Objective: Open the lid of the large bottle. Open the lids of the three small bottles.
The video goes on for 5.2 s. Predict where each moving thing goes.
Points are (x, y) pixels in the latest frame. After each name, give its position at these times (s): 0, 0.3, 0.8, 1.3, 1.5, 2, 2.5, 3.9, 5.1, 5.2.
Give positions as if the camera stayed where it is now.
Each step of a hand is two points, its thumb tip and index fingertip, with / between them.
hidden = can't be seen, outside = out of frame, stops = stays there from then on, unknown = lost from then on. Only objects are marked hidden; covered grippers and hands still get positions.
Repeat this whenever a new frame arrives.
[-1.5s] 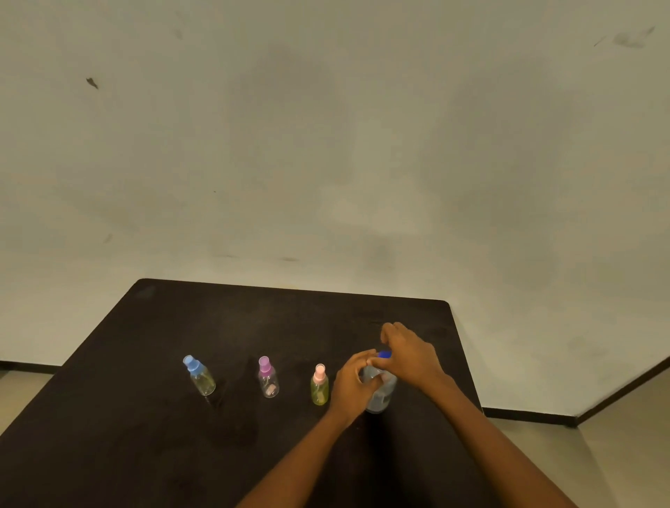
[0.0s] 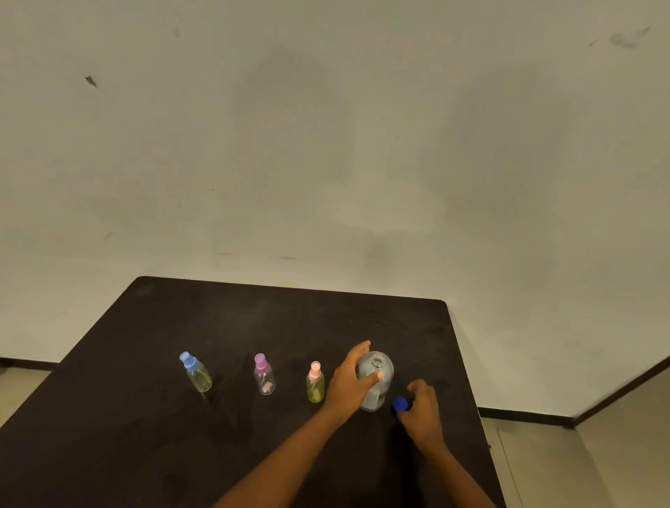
dark blue screw cap: (401, 404) (396, 404) (386, 403) stops
small yellow bottle: (315, 388) (314, 387) (313, 385) (259, 362) (232, 354) (228, 344) (263, 338) (260, 334) (254, 327) (254, 321)
pink spray top: (315, 369) (317, 368) (320, 366) (268, 320) (218, 309) (214, 294) (229, 292) (239, 286) (244, 279) (243, 275)
left hand: (381, 374)/(369, 342) (345, 359)/(335, 334) (264, 368)/(273, 367) (246, 335)/(252, 315) (226, 313)/(254, 309) (224, 305)/(252, 297) (249, 301)/(255, 295) (249, 300)/(251, 261) (259, 289)/(234, 244) (247, 272)/(232, 241)
right hand: (399, 414)/(404, 394) (398, 378)/(404, 360) (305, 387)/(321, 372) (254, 357)/(258, 342) (220, 355)/(226, 332) (207, 342)/(226, 316) (244, 340)/(267, 308) (235, 330)/(249, 307) (238, 324)/(253, 301) (239, 322)/(248, 305)

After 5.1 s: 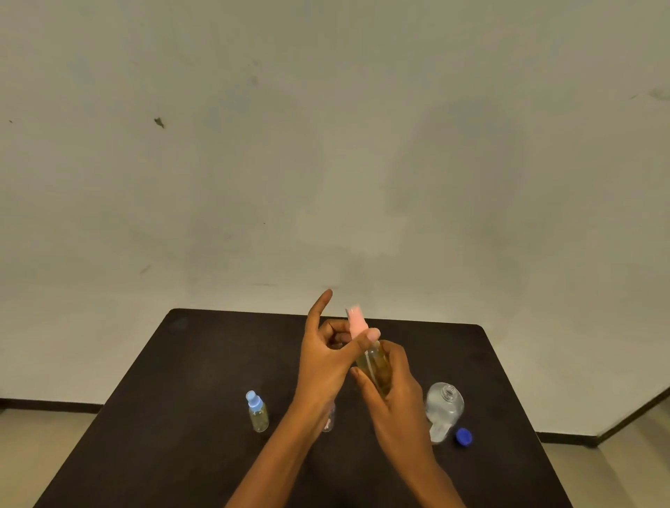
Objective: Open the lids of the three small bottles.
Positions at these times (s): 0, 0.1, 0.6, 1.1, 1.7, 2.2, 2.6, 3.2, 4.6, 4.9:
small yellow bottle: (376, 370) (377, 364) (380, 366) (385, 359) (384, 359) (385, 357) (383, 364) (376, 361) (361, 421) (361, 420)
pink spray top: (357, 322) (361, 318) (358, 319) (369, 315) (370, 314) (370, 313) (365, 317) (361, 314) (222, 465) (225, 465)
left hand: (379, 331)/(335, 284) (377, 317)/(333, 282) (380, 329)/(346, 283) (371, 327)/(335, 283) (372, 329)/(337, 282) (371, 317)/(351, 280) (383, 327)/(350, 281) (376, 311)/(343, 279) (232, 477)/(223, 471) (237, 474)/(224, 469)
right hand: (350, 366)/(369, 343) (353, 364)/(367, 347) (353, 362)/(369, 342) (359, 358)/(376, 341) (360, 357)/(375, 341) (360, 354)/(375, 339) (356, 359)/(371, 342) (352, 360)/(367, 340) (359, 432)/(360, 415) (356, 434)/(378, 399)

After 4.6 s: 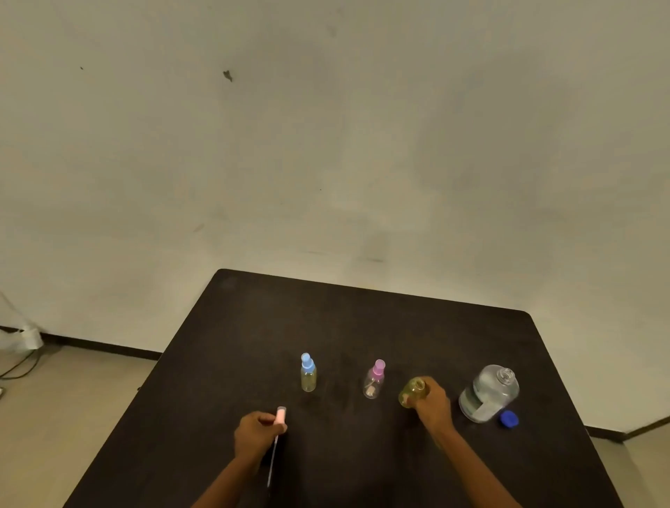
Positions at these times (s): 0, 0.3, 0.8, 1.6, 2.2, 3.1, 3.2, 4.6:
small clear bottle: (373, 384) (373, 384) (369, 386) (400, 349) (448, 348) (443, 339) (447, 337) (432, 345)
purple spray top: (379, 368) (379, 368) (373, 367) (393, 308) (429, 295) (435, 289) (440, 287) (419, 287)
left hand: (286, 430)/(276, 422) (290, 427)/(277, 421) (264, 408)/(266, 420) (388, 317)/(386, 297) (441, 302)/(446, 292) (456, 289)/(428, 253) (445, 292)/(420, 251) (453, 296)/(416, 234)
right hand: (407, 403)/(408, 387) (404, 405)/(425, 374) (367, 376)/(379, 373) (386, 327)/(394, 320) (437, 336)/(429, 313) (424, 329)/(443, 304) (427, 327)/(445, 302) (412, 338)/(433, 312)

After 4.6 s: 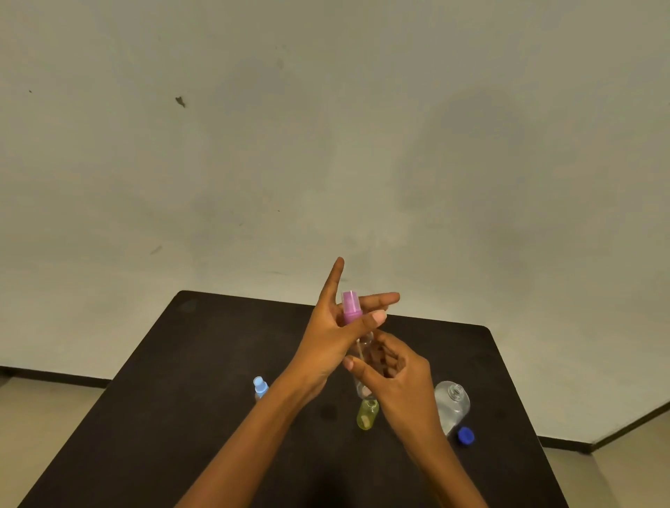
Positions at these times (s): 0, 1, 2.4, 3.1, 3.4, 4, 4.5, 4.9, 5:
small clear bottle: (364, 364) (367, 367) (320, 368) (314, 403) stops
purple spray top: (352, 307) (359, 309) (193, 335) (207, 436) (199, 440) stops
small pale-tinted bottle: (261, 402) (261, 402) (261, 402) (261, 402) (261, 402) (262, 403) (267, 404) (309, 394) (326, 395)
light blue spray top: (260, 385) (260, 385) (260, 385) (260, 385) (260, 385) (261, 386) (267, 365) (297, 339) (310, 338)
left hand: (382, 315)/(350, 254) (387, 325)/(361, 260) (211, 332)/(207, 327) (225, 444)/(217, 418) (227, 441)/(216, 413) (174, 426)/(181, 424) (182, 403)/(184, 397) (302, 343)/(318, 337) (315, 347)/(332, 333)
right hand: (344, 358)/(360, 331) (346, 357)/(359, 332) (313, 374)/(321, 354) (305, 418)/(317, 386) (298, 391)/(306, 358) (256, 403)/(258, 396) (259, 393)/(265, 384) (292, 374)/(291, 359) (315, 374)/(306, 356)

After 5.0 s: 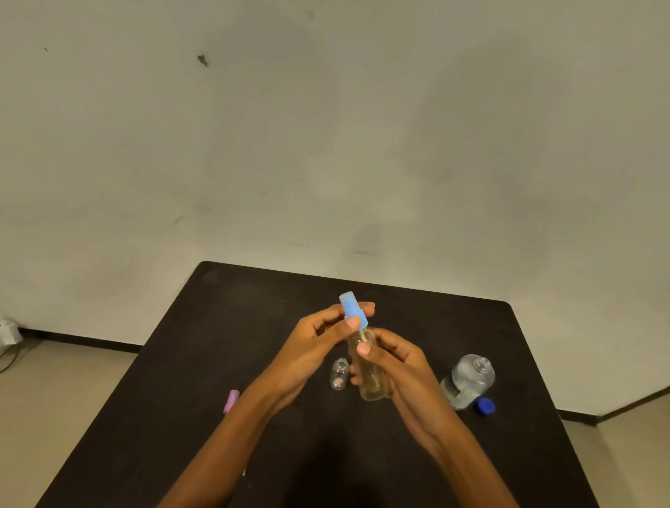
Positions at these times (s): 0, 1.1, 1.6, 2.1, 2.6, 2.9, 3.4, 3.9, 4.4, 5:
small pale-tinted bottle: (370, 366) (402, 369) (403, 363) (404, 362) (402, 361) (398, 361) (397, 359) (397, 353) (393, 357) (366, 358)
light blue spray top: (353, 310) (390, 312) (399, 303) (398, 304) (396, 303) (387, 302) (391, 300) (394, 299) (385, 301) (361, 303)
left hand: (357, 319)/(370, 306) (423, 321)/(399, 304) (406, 320)/(380, 265) (409, 311)/(366, 259) (404, 301)/(374, 262) (406, 323)/(380, 257) (402, 315)/(372, 253) (390, 307)/(375, 259) (390, 307)/(368, 261) (367, 314)/(335, 256)
right hand: (358, 345)/(347, 327) (381, 353)/(395, 332) (384, 344)/(400, 321) (386, 343)/(400, 321) (385, 344)/(396, 322) (380, 344)/(392, 322) (379, 341)/(393, 320) (383, 336)/(393, 316) (378, 341)/(385, 318) (354, 344)/(358, 319)

